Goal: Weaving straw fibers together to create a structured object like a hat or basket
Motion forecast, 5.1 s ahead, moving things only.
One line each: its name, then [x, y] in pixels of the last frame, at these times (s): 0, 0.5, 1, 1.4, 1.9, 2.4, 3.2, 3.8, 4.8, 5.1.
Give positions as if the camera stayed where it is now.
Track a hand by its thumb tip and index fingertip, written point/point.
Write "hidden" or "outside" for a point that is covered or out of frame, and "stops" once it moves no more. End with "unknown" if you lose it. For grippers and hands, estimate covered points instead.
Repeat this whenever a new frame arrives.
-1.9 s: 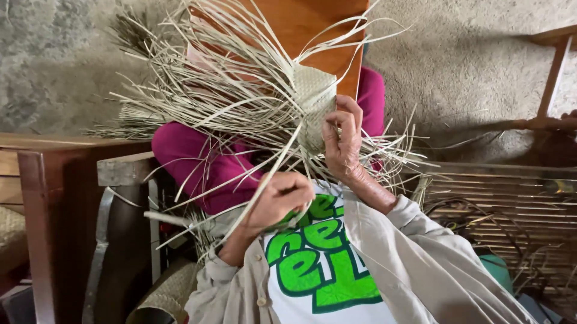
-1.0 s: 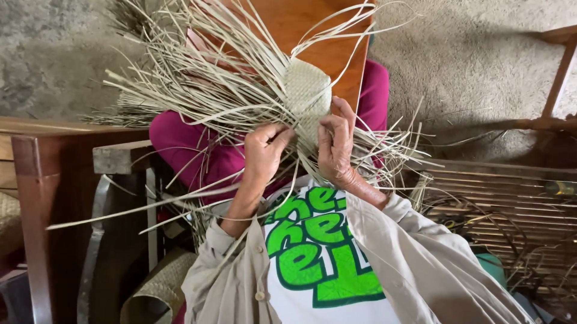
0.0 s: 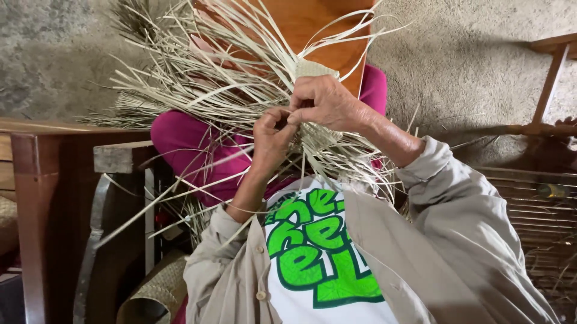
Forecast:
partly woven straw piece with loose strands: [314, 101] [316, 100] [323, 101] [327, 103] [327, 108] [324, 101] [329, 110] [326, 110] [322, 102] [321, 105]
left hand: [299, 120]/[297, 120] [301, 120]/[303, 120] [314, 127]/[316, 129] [316, 126]/[317, 128] [317, 125]/[314, 124] [312, 119]/[316, 122] [322, 122]/[318, 119] [312, 120]/[308, 127] [312, 110]/[303, 102] [309, 109]/[307, 104]
right hand: [286, 121]/[295, 116] [295, 140]/[304, 132] [319, 137]/[327, 132] [327, 142]/[336, 139] [323, 112]/[310, 102] [316, 140]/[319, 135] [318, 111]/[314, 105] [307, 111]/[315, 105] [323, 156]/[319, 129] [335, 142]/[347, 142]

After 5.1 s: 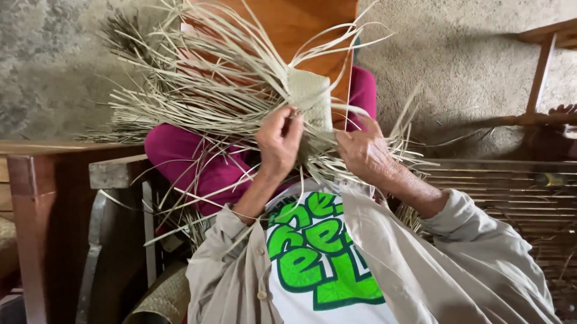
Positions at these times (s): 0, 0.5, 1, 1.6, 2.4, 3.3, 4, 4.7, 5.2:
partly woven straw piece with loose strands: [311, 110] [307, 109] [304, 109] [299, 109] [301, 110] [304, 109] stops
left hand: [299, 115]/[296, 110] [257, 117]/[250, 125] [278, 134]/[279, 141] [293, 113]/[287, 115] [282, 109]/[281, 117] [291, 134]/[290, 132] [289, 134]/[289, 135] [294, 130]/[296, 125] [301, 135]/[299, 131]
right hand: [328, 145]/[340, 144] [324, 147]/[334, 147] [320, 146]/[330, 147] [291, 122]/[286, 113] [253, 219]/[228, 211] [300, 151]/[303, 150] [274, 129]/[283, 127] [289, 152]/[294, 152] [313, 146]/[313, 138]

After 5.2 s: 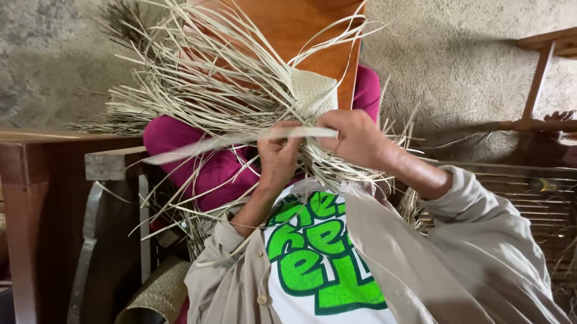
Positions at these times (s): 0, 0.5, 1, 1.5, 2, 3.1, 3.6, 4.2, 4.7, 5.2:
partly woven straw piece with loose strands: [315, 107] [318, 110] [319, 108] [322, 113] [323, 117] [311, 114] [312, 111] [311, 112] [314, 114] [313, 116]
left hand: [306, 131]/[304, 127] [306, 131]/[306, 130] [299, 127]/[307, 131] [314, 129]/[314, 133] [312, 132]/[310, 138] [233, 73]/[205, 65] [299, 141]/[290, 138] [297, 121]/[297, 118] [292, 118]/[289, 126] [300, 135]/[296, 134]
right hand: [319, 143]/[318, 135] [311, 124]/[305, 121] [310, 143]/[313, 139] [321, 140]/[331, 138] [318, 102]/[318, 103] [321, 147]/[332, 148] [344, 150]/[341, 146] [313, 114]/[319, 114] [291, 176]/[289, 178] [296, 130]/[295, 128]

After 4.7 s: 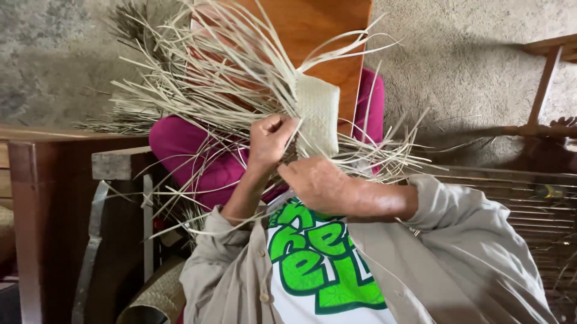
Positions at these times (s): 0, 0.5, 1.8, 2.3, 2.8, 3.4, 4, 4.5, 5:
partly woven straw piece with loose strands: [316, 115] [316, 118] [318, 120] [325, 123] [325, 126] [320, 121] stops
left hand: [295, 119]/[291, 127] [303, 137]/[298, 136] [303, 124]/[304, 124] [316, 137]/[314, 132] [313, 136]/[314, 142] [307, 129]/[310, 134] [314, 124]/[309, 127] [305, 124]/[296, 119] [300, 123]/[296, 125]
right hand: [293, 177]/[291, 179] [298, 132]/[297, 130] [326, 129]/[328, 130] [327, 143]/[324, 141] [309, 129]/[308, 125] [313, 152]/[320, 149] [311, 124]/[312, 128] [299, 133]/[304, 121] [297, 123]/[303, 104]

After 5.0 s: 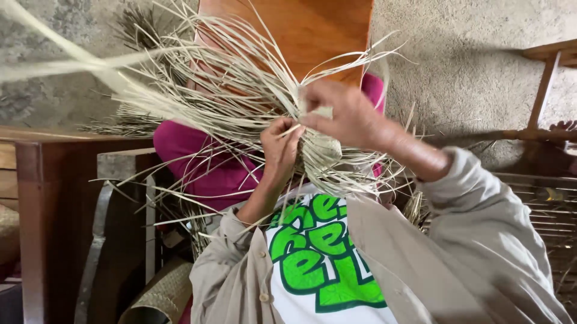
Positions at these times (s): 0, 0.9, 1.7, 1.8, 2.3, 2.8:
left hand: [303, 124]/[298, 125] [300, 144]/[300, 139] [300, 136]/[303, 135] [302, 133]/[305, 133] [307, 139]/[308, 135] [307, 138]/[302, 140]
right hand: [299, 123]/[305, 104] [293, 136]/[294, 128] [301, 147]/[305, 144] [302, 149]/[305, 147] [315, 147]/[327, 151] [298, 103]/[288, 96]

